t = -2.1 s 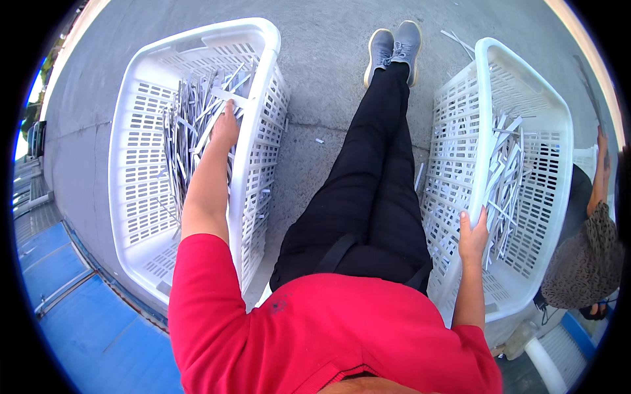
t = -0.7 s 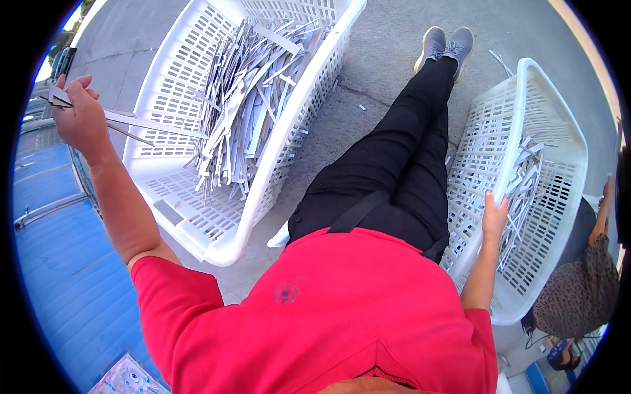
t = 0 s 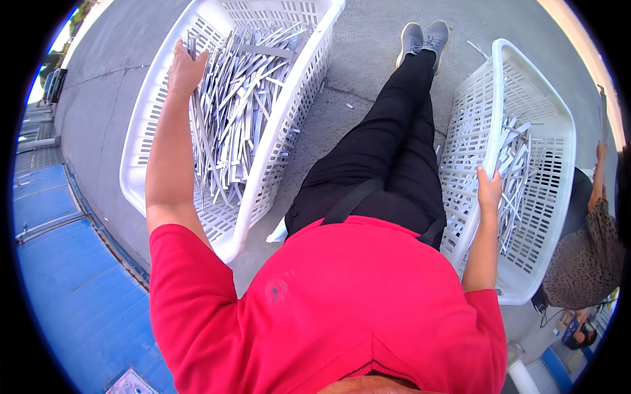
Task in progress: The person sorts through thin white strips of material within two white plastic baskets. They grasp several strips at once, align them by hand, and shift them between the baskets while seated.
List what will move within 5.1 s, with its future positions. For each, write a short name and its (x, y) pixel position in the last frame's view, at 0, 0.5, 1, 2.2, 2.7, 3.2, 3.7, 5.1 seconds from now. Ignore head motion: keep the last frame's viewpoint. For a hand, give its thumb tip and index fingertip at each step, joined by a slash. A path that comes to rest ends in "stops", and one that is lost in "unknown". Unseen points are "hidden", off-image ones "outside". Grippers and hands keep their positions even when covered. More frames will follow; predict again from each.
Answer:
bundle of white strips: hidden hidden (228, 113) (157, 111) (146, 126) (51, 107) (166, 45) (599, 240)
left hand: (205, 51)/(179, 41) (250, 128)/(219, 113) (249, 128)/(228, 126) (135, 137)/(144, 119) (126, 145)/(135, 126) (43, 132)/(42, 114) (159, 73)/(160, 53) (311, 90)/(313, 62)
right hand: (480, 168)/(488, 167) (482, 171)/(488, 173) (481, 170)/(487, 171) (480, 167)/(489, 168) (478, 167)/(487, 168) (478, 166)/(491, 166) (467, 139)/(486, 127) (603, 221)/(599, 217)

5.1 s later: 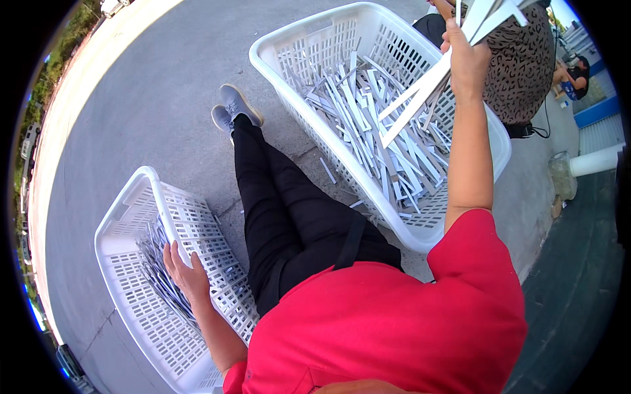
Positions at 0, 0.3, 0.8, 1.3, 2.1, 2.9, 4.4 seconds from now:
bundle of white strips: (454, 54) (386, 128) (386, 128) (386, 128) hidden hidden hidden
short wide white strip: hidden hidden hidden hidden (176, 278) (158, 331) hidden
left hand: (191, 257)/(173, 244) (200, 274)/(178, 270) (197, 272)/(179, 270) (196, 272)/(180, 272) (193, 270)/(189, 272) (154, 326)/(160, 322) (206, 313)/(205, 319)
right hand: (451, 26)/(447, 29) (348, 146)/(351, 150) (338, 168)/(346, 148) (308, 146)/(318, 121) (312, 140)/(311, 115) (322, 136)/(316, 107) (322, 134)/(318, 106)

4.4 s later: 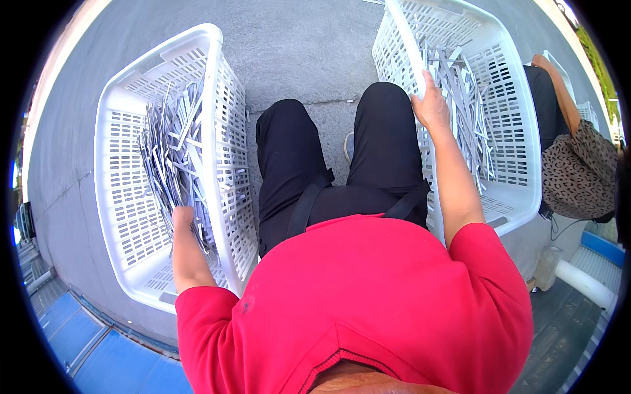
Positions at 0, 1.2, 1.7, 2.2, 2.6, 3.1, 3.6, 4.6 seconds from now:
bundle of white strips: (173, 192) (76, 252) (41, 253) (175, 201) (43, 247) (54, 165) (339, 71) (565, 123)
left hand: (189, 207)/(184, 212) (67, 284)/(66, 270) (44, 286)/(34, 266) (173, 230)/(171, 221) (71, 294)/(57, 284) (71, 210)/(54, 198) (284, 118)/(292, 81) (287, 170)/(283, 152)
right hand: (416, 97)/(428, 72) (417, 95)/(427, 71) (419, 97)/(430, 72) (416, 97)/(427, 73) (414, 96)/(425, 74) (406, 87)/(421, 65) (318, 101)/(297, 84) (582, 90)/(577, 78)

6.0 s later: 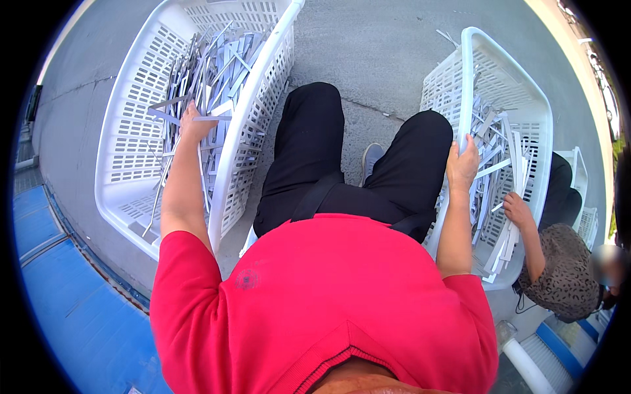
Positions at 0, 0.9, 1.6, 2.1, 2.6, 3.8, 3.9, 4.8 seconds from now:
white plastic basket: (195, 118) (195, 118) (195, 118) (195, 118) (195, 118) (208, 99) (208, 99) (193, 116)
bundle of white strips: (194, 103) (59, 112) (47, 88) (514, 119) (492, 178) hidden hidden hidden
right hand: (456, 143)/(470, 135) (458, 147)/(470, 135) (453, 132)/(472, 119) (455, 206)/(482, 205) (429, 183)/(445, 172) (445, 192)/(463, 182) (445, 192)/(462, 182) (463, 187)/(469, 182)

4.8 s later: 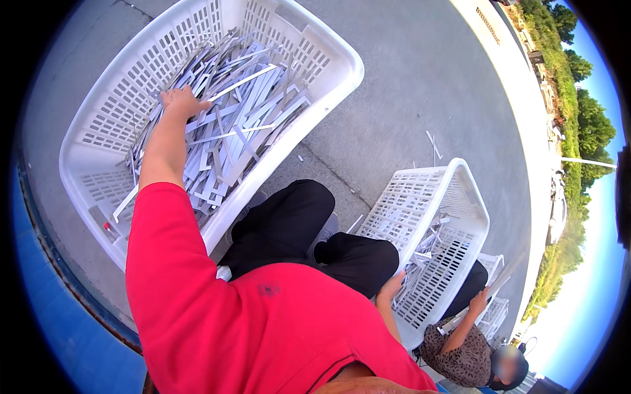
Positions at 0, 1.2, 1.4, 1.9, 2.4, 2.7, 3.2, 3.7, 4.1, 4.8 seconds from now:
bundle of white strips: (187, 94) (189, 131) (162, 125) hidden hidden hidden (397, 195) (375, 233) (381, 230) (390, 263)
left hand: (208, 107)/(185, 92) (186, 159)/(180, 143) (159, 153)/(154, 131) (53, 84)/(55, 74) unknown
right hand: (396, 274)/(401, 271) (385, 270)/(400, 268) (384, 269)/(399, 266) (381, 267)/(397, 264) (380, 267)/(397, 263) (384, 264)/(398, 260) (377, 234)/(370, 196) (388, 214)/(378, 208) (406, 226)/(399, 217) (427, 266)/(424, 260)

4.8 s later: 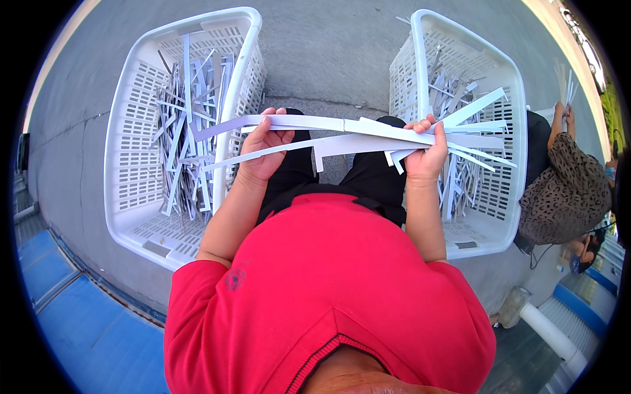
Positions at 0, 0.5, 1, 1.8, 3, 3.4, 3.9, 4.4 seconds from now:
bundle of white strips: (380, 136) (501, 122) (449, 169) hidden hidden hidden hidden hidden
long wide white strip: hidden hidden hidden hidden (227, 114) (185, 118) (247, 72) (367, 124)
left hand: (262, 121)/(273, 106) (273, 120)/(289, 111) (271, 126)/(283, 120) (212, 120)/(213, 115) (231, 132)/(225, 132) (199, 135)/(195, 134) (232, 129)/(222, 113) (273, 137)/(247, 116)
right hand: (440, 123)/(429, 118) (535, 182)/(532, 168) (435, 152)/(433, 152) (419, 129)/(433, 129) (424, 133)/(435, 137) (420, 129)/(432, 138) (340, 106)/(344, 90) (353, 112)/(341, 114)

